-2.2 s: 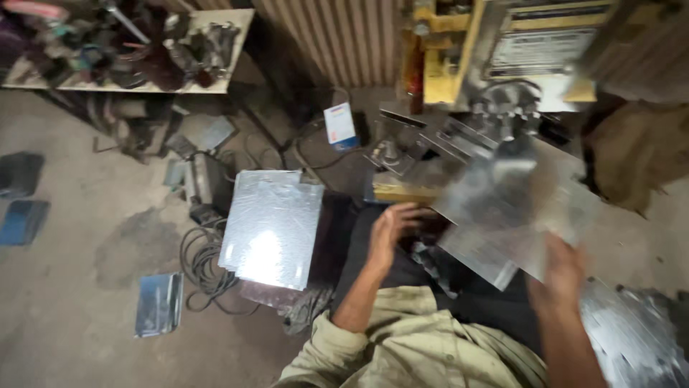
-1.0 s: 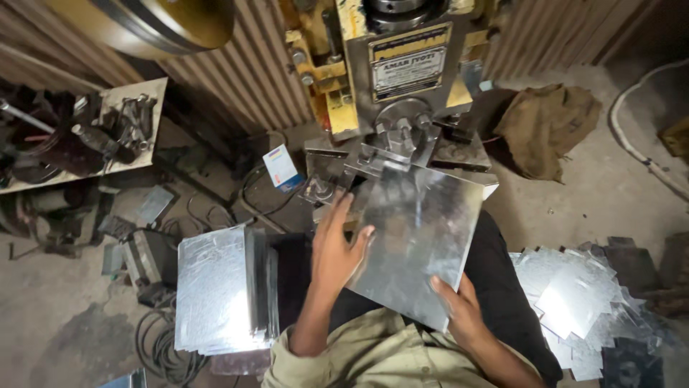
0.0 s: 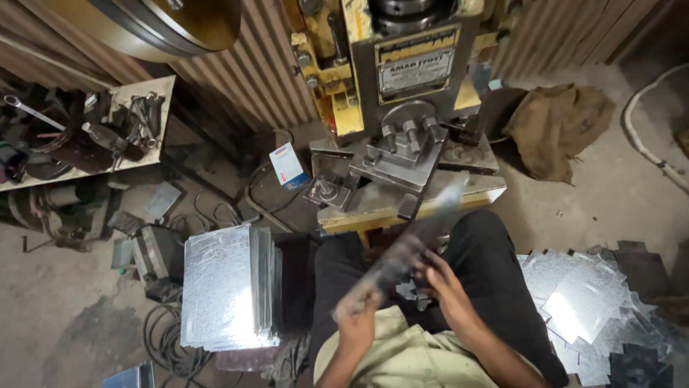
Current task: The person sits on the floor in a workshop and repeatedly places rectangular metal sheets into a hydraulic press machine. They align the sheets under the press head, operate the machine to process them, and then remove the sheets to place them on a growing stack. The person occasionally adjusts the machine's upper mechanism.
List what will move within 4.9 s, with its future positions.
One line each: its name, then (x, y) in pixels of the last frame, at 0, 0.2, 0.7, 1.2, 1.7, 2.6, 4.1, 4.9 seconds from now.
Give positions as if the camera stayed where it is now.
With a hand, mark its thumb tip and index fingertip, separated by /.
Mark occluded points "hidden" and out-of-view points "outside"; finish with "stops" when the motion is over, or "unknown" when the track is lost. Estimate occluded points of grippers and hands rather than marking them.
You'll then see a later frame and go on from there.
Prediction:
galvanized metal sheet: (404, 250) (410, 251) (405, 214) (429, 245) (420, 197) (410, 234) (581, 324) (581, 324)
galvanized metal sheet: (219, 286) (219, 286) (219, 286) (219, 286) (219, 286) (219, 286) (229, 311) (421, 239)
left hand: (381, 291)/(379, 274) (391, 293)/(386, 274) (399, 241)/(384, 224) (360, 338)/(401, 302) (405, 278)/(415, 230) (397, 279)/(387, 262) (262, 307)/(253, 298) (374, 237)/(360, 212)
right hand: (439, 269)/(432, 255) (443, 271)/(444, 253) (466, 210)/(455, 201) (450, 271)/(467, 253) (440, 207)/(444, 193) (444, 252)/(442, 236) (497, 282)/(498, 279) (440, 270)/(440, 251)

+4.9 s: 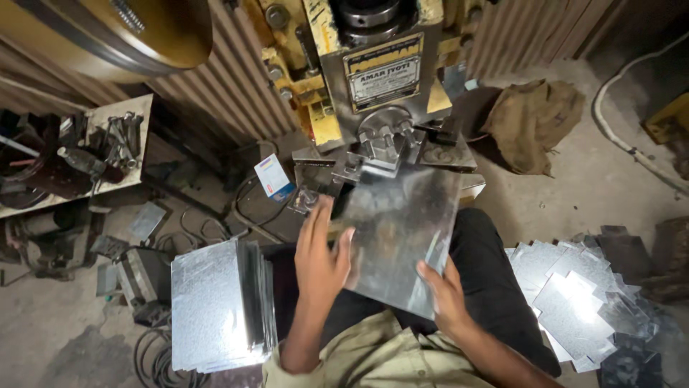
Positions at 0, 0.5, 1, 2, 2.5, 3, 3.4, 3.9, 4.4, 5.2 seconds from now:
galvanized metal sheet: (398, 235) (396, 205) (392, 251) (389, 256) (397, 202) (394, 231) (394, 238) (391, 204) (516, 249) (554, 308)
galvanized metal sheet: (210, 304) (210, 304) (210, 304) (210, 304) (210, 304) (210, 304) (210, 304) (210, 304) (203, 307) (352, 273)
left hand: (354, 237)/(338, 213) (383, 242)/(396, 217) (386, 302)/(379, 289) (359, 344)/(390, 297) (392, 282)/(399, 233) (375, 281)/(382, 258) (388, 289)/(378, 272) (384, 233)/(373, 220) (264, 278)/(233, 274) (308, 297)/(306, 282)
right hand: (423, 263)/(423, 245) (423, 226)/(421, 215) (424, 273)/(427, 252) (435, 263)/(444, 242) (422, 210)/(421, 199) (447, 232)/(425, 228) (428, 254)/(429, 235) (428, 203)/(430, 188) (519, 255)/(520, 250) (438, 294)/(425, 276)

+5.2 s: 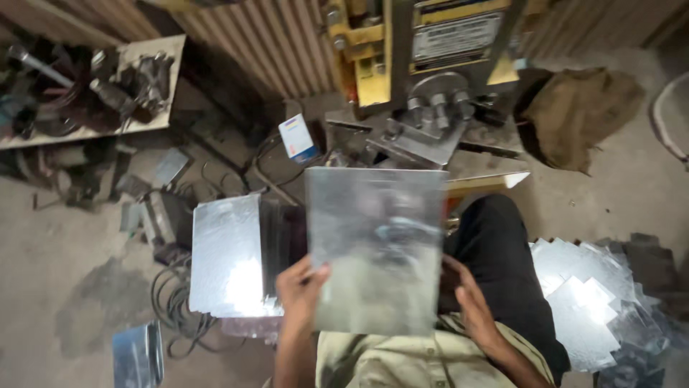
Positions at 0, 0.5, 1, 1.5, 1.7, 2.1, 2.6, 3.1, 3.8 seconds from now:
galvanized metal sheet: (375, 250) (448, 195) (441, 184) (418, 229) (420, 206) (427, 190) (463, 211) (429, 183) (429, 227)
left hand: (330, 267)/(329, 253) (427, 253)/(423, 216) (412, 218)/(430, 196) (397, 272)/(390, 258) (408, 244)/(395, 223) (417, 219)/(401, 201) (406, 307)/(421, 264) (407, 243)/(428, 205) (398, 268)/(401, 258)
right hand: (461, 284)/(448, 264) (453, 226)/(447, 215) (458, 206)/(445, 199) (448, 251)/(447, 235) (456, 213)/(455, 199) (486, 194)/(492, 178) (467, 252)/(476, 240) (451, 187)/(451, 180) (450, 260)/(454, 243)

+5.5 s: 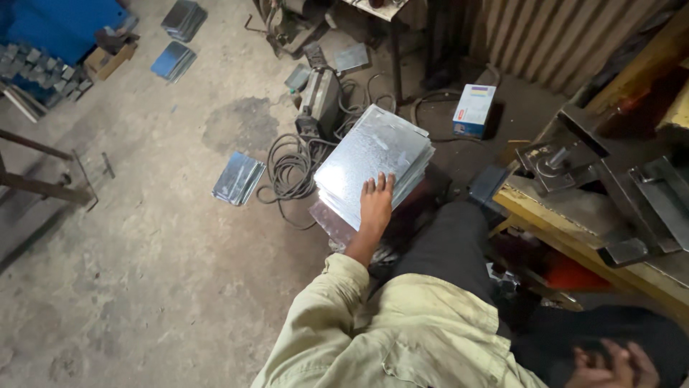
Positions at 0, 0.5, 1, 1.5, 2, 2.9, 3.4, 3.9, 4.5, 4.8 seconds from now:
galvanized metal sheet: (371, 160) (375, 163) (398, 167) (495, 223) outside outside (688, 342) (688, 272) outside outside
left hand: (385, 192)/(389, 171) (393, 188)/(382, 167) (427, 189)/(392, 156) (434, 225)/(438, 200) (597, 258)/(617, 219) (603, 279)/(674, 277) (552, 318)/(577, 311) (583, 285)/(576, 260) (609, 265)/(592, 229) (549, 306)/(586, 316)

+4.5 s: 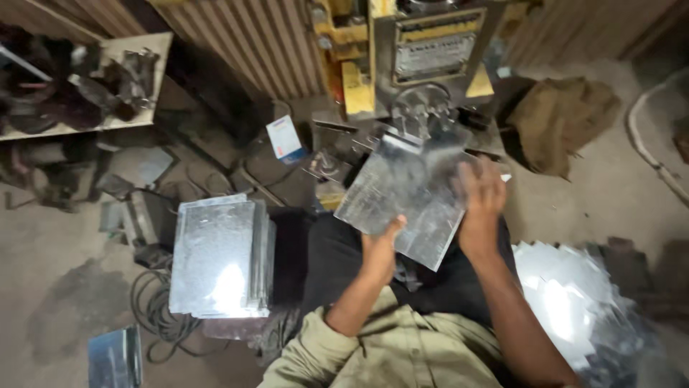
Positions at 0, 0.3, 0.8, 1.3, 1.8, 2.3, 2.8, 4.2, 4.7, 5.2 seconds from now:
galvanized metal sheet: (407, 196) (435, 252) (432, 195) (430, 187) (423, 231) (417, 195) (509, 225) (582, 311) stops
galvanized metal sheet: (215, 259) (215, 259) (215, 259) (215, 259) (215, 259) (215, 259) (215, 259) (416, 221) (418, 201) (401, 226)
left hand: (400, 222)/(380, 204) (368, 297)/(401, 275) (423, 288)/(415, 238) (400, 223)/(415, 202) (391, 275)/(390, 264) (407, 228)/(401, 216) (299, 238)/(275, 230) (377, 224)/(362, 193) (403, 232)/(419, 210) (381, 270)/(379, 262)
right hand: (457, 202)/(468, 173) (452, 251)/(459, 241) (447, 208)/(447, 200) (455, 193)/(447, 186) (445, 252)/(452, 234) (451, 193)/(451, 179) (542, 242)/(542, 242) (433, 250)/(430, 233) (443, 224)/(435, 214) (434, 254)/(431, 239)

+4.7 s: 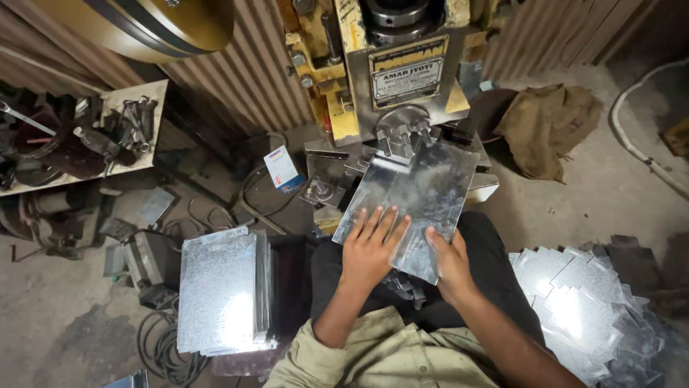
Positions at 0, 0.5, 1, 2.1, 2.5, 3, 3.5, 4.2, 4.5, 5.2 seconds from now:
galvanized metal sheet: (407, 207) (394, 232) (395, 206) (412, 187) (414, 192) (416, 236) (401, 202) (614, 246) (610, 295) (610, 295)
oil bottle with red nozzle: (322, 123) (322, 123) (322, 123) (322, 123) (322, 123) (322, 123) (322, 123) (322, 123) (329, 114) (397, 209)
left hand: (395, 238)/(408, 215) (378, 278)/(376, 270) (396, 230)/(382, 216) (403, 268)/(404, 223) (394, 243)/(408, 219) (389, 277)/(386, 261) (397, 237)/(396, 232) (307, 169)/(297, 166) (336, 130)/(327, 120) (401, 206)/(388, 187)
right hand: (435, 228)/(427, 219) (428, 258)/(425, 243) (455, 203)/(447, 194) (437, 199)/(438, 186) (458, 202)/(432, 196) (444, 264)/(437, 256) (439, 209)/(430, 205) (570, 276)/(568, 271) (530, 284)/(530, 277) (392, 233)/(407, 184)

